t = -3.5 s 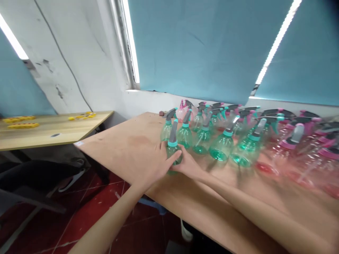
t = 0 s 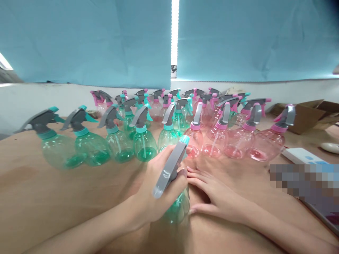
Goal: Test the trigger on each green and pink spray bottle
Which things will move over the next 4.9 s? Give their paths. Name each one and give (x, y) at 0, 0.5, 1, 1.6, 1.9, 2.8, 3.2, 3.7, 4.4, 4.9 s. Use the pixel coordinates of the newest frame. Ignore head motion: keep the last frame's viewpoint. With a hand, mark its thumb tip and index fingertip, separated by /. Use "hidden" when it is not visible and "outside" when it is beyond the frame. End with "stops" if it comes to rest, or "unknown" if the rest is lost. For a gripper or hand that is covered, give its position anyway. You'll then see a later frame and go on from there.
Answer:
green spray bottle: (173, 190) (173, 190) (167, 186) (164, 186) (166, 184) (165, 187) (165, 187) (164, 186) (165, 183) (164, 183)
left hand: (184, 170)/(187, 164) (183, 171)/(187, 168) (177, 166)/(170, 168) (175, 166)/(176, 164) (174, 165)/(175, 162) (174, 168)/(178, 159) (174, 168)/(179, 157) (174, 166)/(176, 161) (174, 163)/(177, 159) (175, 163)/(177, 157)
right hand: (191, 217)/(181, 179) (192, 217)/(182, 179) (191, 218)/(181, 177) (192, 216)/(182, 178) (190, 215)/(182, 179) (191, 213)/(183, 179) (193, 211)/(183, 179) (194, 209)/(184, 177) stops

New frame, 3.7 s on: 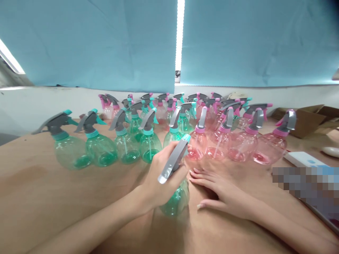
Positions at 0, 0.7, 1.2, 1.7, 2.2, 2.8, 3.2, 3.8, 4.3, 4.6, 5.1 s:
left hand: (183, 166)/(185, 161) (183, 164)/(186, 159) (184, 163)/(185, 158) (184, 163)/(186, 158) (184, 163)/(186, 157) (184, 164)/(185, 159) (182, 165)/(186, 163) (187, 163)/(190, 150) (189, 165)/(192, 145) (187, 168)/(193, 145) (187, 166)/(192, 147)

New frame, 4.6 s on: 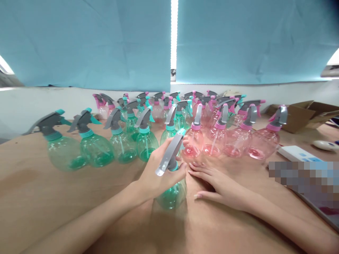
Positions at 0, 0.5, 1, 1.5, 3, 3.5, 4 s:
green spray bottle: (171, 178) (172, 177) (172, 177) (171, 178) hidden outside (31, 163)
green spray bottle: (64, 147) (64, 147) (64, 147) (64, 147) (64, 147) (67, 159) (75, 156)
left hand: (183, 164)/(188, 141) (183, 163)/(187, 144) (180, 162)/(186, 146) (178, 162)/(182, 154) unknown

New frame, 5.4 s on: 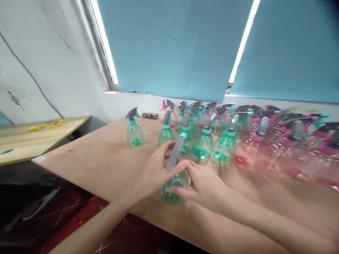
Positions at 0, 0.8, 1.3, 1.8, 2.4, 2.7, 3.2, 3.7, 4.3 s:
green spray bottle: (175, 178) (238, 176) (239, 174) (239, 173) (240, 174) (240, 173) (238, 174) stops
left hand: (186, 160)/(180, 144) (259, 158)/(260, 151) (256, 158)/(259, 158) (256, 157)/(256, 154) (258, 155)/(258, 152) (259, 155)/(258, 151) (257, 156)/(258, 151) (257, 155)/(255, 153) (254, 156)/(257, 155)
right hand: (171, 188)/(177, 172) (250, 209)/(237, 184) (251, 194)/(235, 186) (250, 189)/(242, 174) (251, 191)/(242, 174) stops

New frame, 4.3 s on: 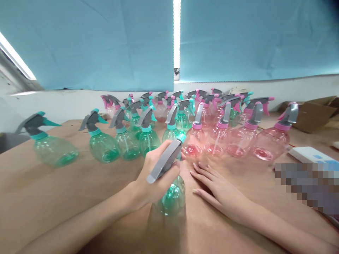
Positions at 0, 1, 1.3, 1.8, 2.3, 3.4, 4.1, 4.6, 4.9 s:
green spray bottle: (170, 184) (170, 182) (170, 179) (170, 179) (171, 178) hidden (170, 174) stops
left hand: (178, 164)/(181, 161) (179, 160)/(183, 148) stops

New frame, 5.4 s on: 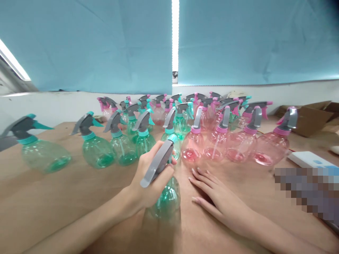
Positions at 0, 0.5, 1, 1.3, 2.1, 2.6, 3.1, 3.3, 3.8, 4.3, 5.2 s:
green spray bottle: (164, 187) (164, 184) (165, 184) (165, 184) (165, 185) (163, 187) (164, 186) (163, 188) (142, 201) (73, 205) (58, 169)
green spray bottle: (96, 147) (96, 147) (96, 147) (96, 147) (96, 147) (96, 147) (96, 147) (96, 147) (96, 147) (96, 147) (97, 154)
left hand: (171, 166)/(173, 163) (173, 163)/(177, 148) (174, 161)/(176, 148) (173, 161)/(177, 149) (173, 163)/(178, 153) (171, 165)/(173, 159) (172, 165)/(179, 150) (172, 162)/(176, 148) (153, 177)/(157, 159) unknown
right hand: (193, 201)/(188, 180) (194, 201)/(189, 179) (193, 201)/(189, 180) (193, 201)/(188, 180) (194, 201)/(189, 180) (194, 201)/(189, 180) (193, 200)/(188, 180) (191, 208)/(186, 183) unknown

